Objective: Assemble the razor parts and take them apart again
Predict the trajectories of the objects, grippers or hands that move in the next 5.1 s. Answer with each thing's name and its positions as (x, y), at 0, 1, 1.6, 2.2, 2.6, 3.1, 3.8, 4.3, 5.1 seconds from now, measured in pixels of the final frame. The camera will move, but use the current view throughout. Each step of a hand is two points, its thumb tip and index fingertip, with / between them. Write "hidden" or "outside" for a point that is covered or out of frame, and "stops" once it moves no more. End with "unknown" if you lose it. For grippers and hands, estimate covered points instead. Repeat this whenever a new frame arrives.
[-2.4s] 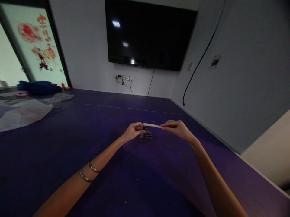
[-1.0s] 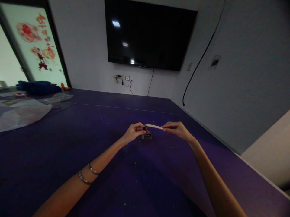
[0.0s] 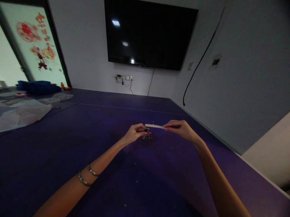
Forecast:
black and silver razor handle: (145, 133) (145, 133) (146, 133) (144, 133) (140, 131) stops
white toothbrush: (159, 127) (159, 127) (161, 128) (163, 124) (163, 117) (156, 133) (154, 141) (154, 140) (152, 141)
left hand: (148, 134)/(147, 132) (148, 134)/(146, 132) (148, 133)/(147, 131) (148, 132)/(146, 130) (142, 126)/(144, 128) (142, 128)/(143, 126) (142, 129)/(143, 126) stops
right hand: (166, 129)/(162, 128) (165, 128)/(162, 127) (168, 130)/(164, 129) (168, 126)/(165, 125) (165, 121)/(163, 117) (156, 135)/(153, 128) (155, 143)/(153, 135) (154, 143)/(154, 134) (152, 144)/(152, 135)

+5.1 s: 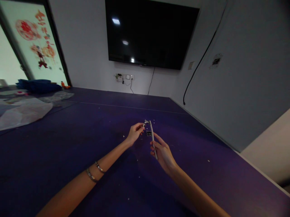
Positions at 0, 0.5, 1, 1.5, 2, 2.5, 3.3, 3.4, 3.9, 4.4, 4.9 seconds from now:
white toothbrush: (153, 139) (153, 139) (154, 137) (152, 137) (151, 138) (149, 143) (159, 125) (158, 126) (158, 128) stops
left hand: (145, 128)/(146, 125) (145, 128)/(146, 125) (148, 130)/(147, 127) (149, 131)/(147, 128) (148, 131)/(146, 129) (148, 130)/(146, 128) (143, 125)/(144, 127) (144, 125)/(145, 128) (146, 127)/(147, 131) stops
right hand: (153, 141)/(153, 132) (152, 141)/(153, 132) (152, 141)/(153, 132) (150, 140)/(153, 132) (149, 141)/(151, 133) (147, 147)/(149, 136) (161, 123)/(161, 134) (160, 125)/(160, 134) (160, 127)/(159, 136) stops

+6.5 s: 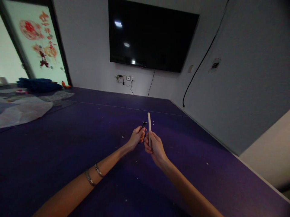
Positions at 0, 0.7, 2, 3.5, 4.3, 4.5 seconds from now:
white toothbrush: (150, 130) (158, 124) (159, 128) (149, 138) stops
left hand: (146, 128)/(146, 131) (147, 129)/(150, 126) (146, 130)/(150, 129) (146, 130)/(146, 131) stops
right hand: (149, 131)/(147, 136) (160, 128)/(157, 124) (165, 132)/(157, 128) (148, 137)/(147, 139) stops

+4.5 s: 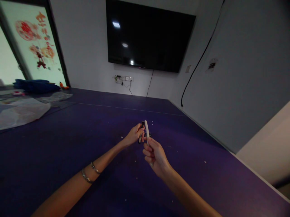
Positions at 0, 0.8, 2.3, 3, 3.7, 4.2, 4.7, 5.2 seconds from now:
black and silver razor handle: (141, 132) (141, 132) (137, 139) (139, 141) (139, 142) (139, 142) (139, 142) (139, 140)
white toothbrush: (148, 139) (149, 140) (148, 130) (149, 130) (149, 131) (148, 131) (149, 131) (153, 127)
left hand: (145, 129)/(144, 131) (145, 130)/(144, 131) (140, 136)/(140, 137) (143, 137)/(141, 138) (143, 139)/(141, 139) (144, 139)/(141, 139) (144, 138)/(141, 138) (144, 136)/(142, 137)
right hand: (147, 138)/(146, 140) (147, 139)/(147, 141) (147, 129)/(150, 134) unknown

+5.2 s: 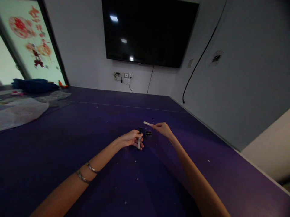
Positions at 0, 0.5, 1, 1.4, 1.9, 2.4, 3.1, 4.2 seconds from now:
black and silver razor handle: (140, 139) (134, 126) (134, 127) (135, 128) (137, 130) (137, 131) (138, 132) (142, 136)
white toothbrush: (154, 126) (153, 123) (146, 142) (144, 145) stops
razor blade cartridge: (148, 132) (148, 132) (148, 132) (148, 132) (148, 132) (147, 132) (149, 128) (147, 122)
left hand: (144, 135)/(142, 136) (138, 123)/(137, 123) (138, 124)/(138, 123) (139, 125)/(138, 125) (140, 126)/(140, 127) (141, 128)/(141, 128) (142, 129)/(141, 130) (148, 136)/(144, 133)
right hand: (152, 125)/(153, 130) (153, 124)/(151, 126) (146, 136)/(147, 137) (143, 139)/(144, 140) (150, 131)/(149, 131) (150, 133)/(148, 132) (151, 130)/(149, 128) (150, 124)/(148, 120)

